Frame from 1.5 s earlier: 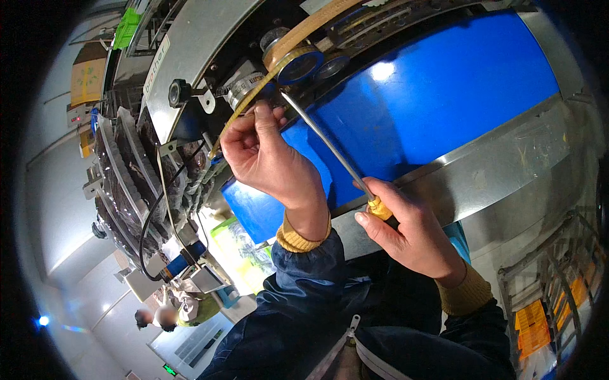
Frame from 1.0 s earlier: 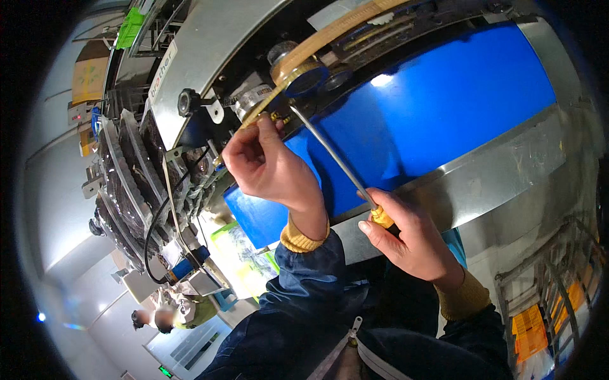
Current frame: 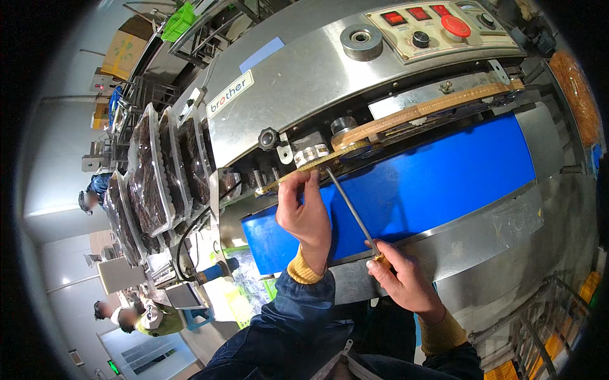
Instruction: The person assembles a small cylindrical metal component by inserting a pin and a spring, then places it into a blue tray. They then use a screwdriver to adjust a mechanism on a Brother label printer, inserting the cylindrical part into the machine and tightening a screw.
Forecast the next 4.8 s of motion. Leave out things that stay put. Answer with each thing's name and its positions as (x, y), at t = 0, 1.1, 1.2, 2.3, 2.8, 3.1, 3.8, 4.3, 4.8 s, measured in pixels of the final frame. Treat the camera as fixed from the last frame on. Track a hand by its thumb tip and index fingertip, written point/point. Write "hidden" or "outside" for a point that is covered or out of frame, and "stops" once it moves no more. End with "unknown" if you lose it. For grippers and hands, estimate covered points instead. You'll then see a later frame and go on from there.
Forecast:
screwdriver with yellow and black handle: (371, 243) (366, 245) (366, 244) (368, 240) (369, 242) (369, 240) (388, 251) (355, 192) (375, 237)
left hand: (312, 173)/(306, 174) (307, 167)/(300, 168) (307, 167)/(300, 167) (306, 168)/(303, 163) (308, 168)/(305, 163) (309, 164)/(303, 162) (311, 165)/(306, 167) stops
right hand: (370, 265)/(370, 248) (363, 264)/(365, 243) (363, 263)/(365, 243) (365, 259)/(366, 236) (367, 263)/(367, 239) (365, 262)/(366, 235) (361, 263)/(371, 258) (331, 197)/(334, 182) (370, 246)/(362, 237)

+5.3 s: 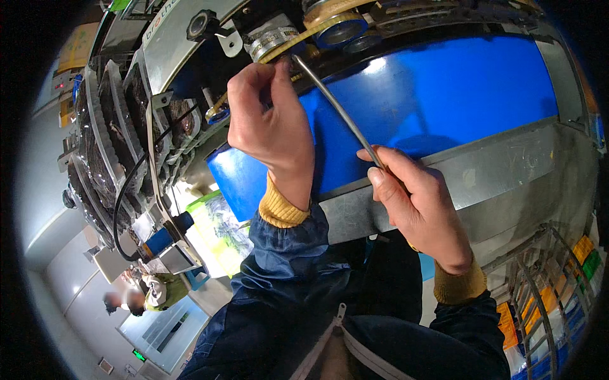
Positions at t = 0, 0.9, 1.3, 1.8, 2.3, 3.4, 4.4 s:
screwdriver with yellow and black handle: (377, 162) (369, 160) (357, 182) (338, 178) (347, 184) (355, 177) (398, 164)
small dark screw: (291, 57) (284, 60) (284, 60) (283, 62) (288, 65) (280, 62) hidden
left hand: (280, 64)/(267, 67) (270, 98)/(259, 95) (334, 218)/(348, 209) (376, 271)/(381, 265) (364, 279)/(387, 271) (384, 209)/(381, 221) (413, 196)/(413, 183)
right hand: (376, 174)/(361, 154) (367, 170)/(354, 151) (365, 163)/(314, 168) (345, 179)/(322, 150) (353, 174)/(302, 163) (363, 254)/(389, 219) (430, 228)/(413, 212)

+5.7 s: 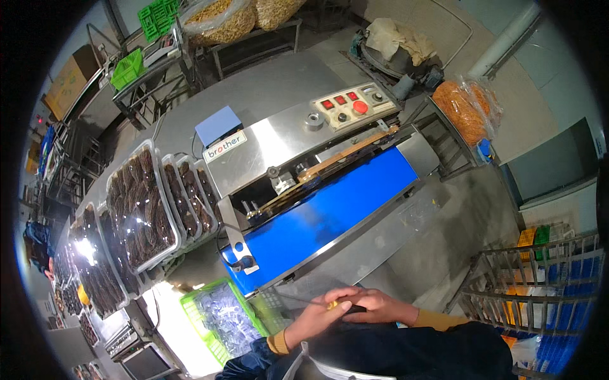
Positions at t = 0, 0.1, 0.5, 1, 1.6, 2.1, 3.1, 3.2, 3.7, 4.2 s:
screwdriver with yellow and black handle: (327, 306) (310, 312) (320, 301) (318, 297) (302, 312) (279, 334) (287, 344) (291, 344) (289, 340) (285, 328)
left hand: (348, 306)/(355, 292) (338, 302)/(344, 288) (323, 311)/(325, 302) (329, 299)/(329, 296) (318, 309)/(312, 304) (308, 317)/(305, 309) (304, 331)/(298, 315) (306, 332)/(301, 315) (314, 330)/(300, 311) (234, 344)/(214, 342)
right hand: (346, 321)/(335, 302) (348, 298)/(339, 287) (327, 122)/(329, 106) (326, 123)/(330, 107) (345, 198)/(341, 195) (311, 328)/(301, 316) (304, 335)/(300, 325) (305, 334)/(300, 323) (312, 327)/(304, 319) (308, 320)/(305, 312)

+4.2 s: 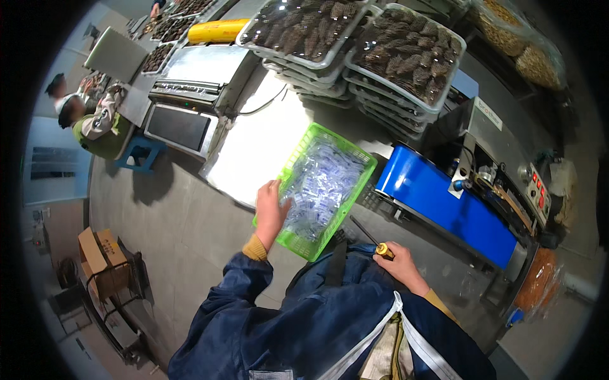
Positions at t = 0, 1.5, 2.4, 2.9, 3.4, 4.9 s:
screwdriver with yellow and black handle: (377, 245) (347, 207) (330, 200) (330, 200) hidden hidden
green plastic basket of sachets: (317, 190) (259, 159) (259, 158) (259, 158) hidden hidden
thin metal tweezers: hidden hidden (471, 275) (464, 269) (469, 299) outside
small clear parts box: hidden hidden hidden (423, 293) (460, 300) outside
left hand: (291, 202)/(282, 182) (258, 163)/(261, 149) (381, 246)/(386, 243) (426, 286)/(426, 282) (463, 299)/(462, 295) (497, 370)/(494, 368)
right hand: (376, 257)/(380, 249) (343, 229)/(347, 217) (422, 267)/(425, 266) (461, 273)/(460, 271) (459, 303)/(458, 297) outside

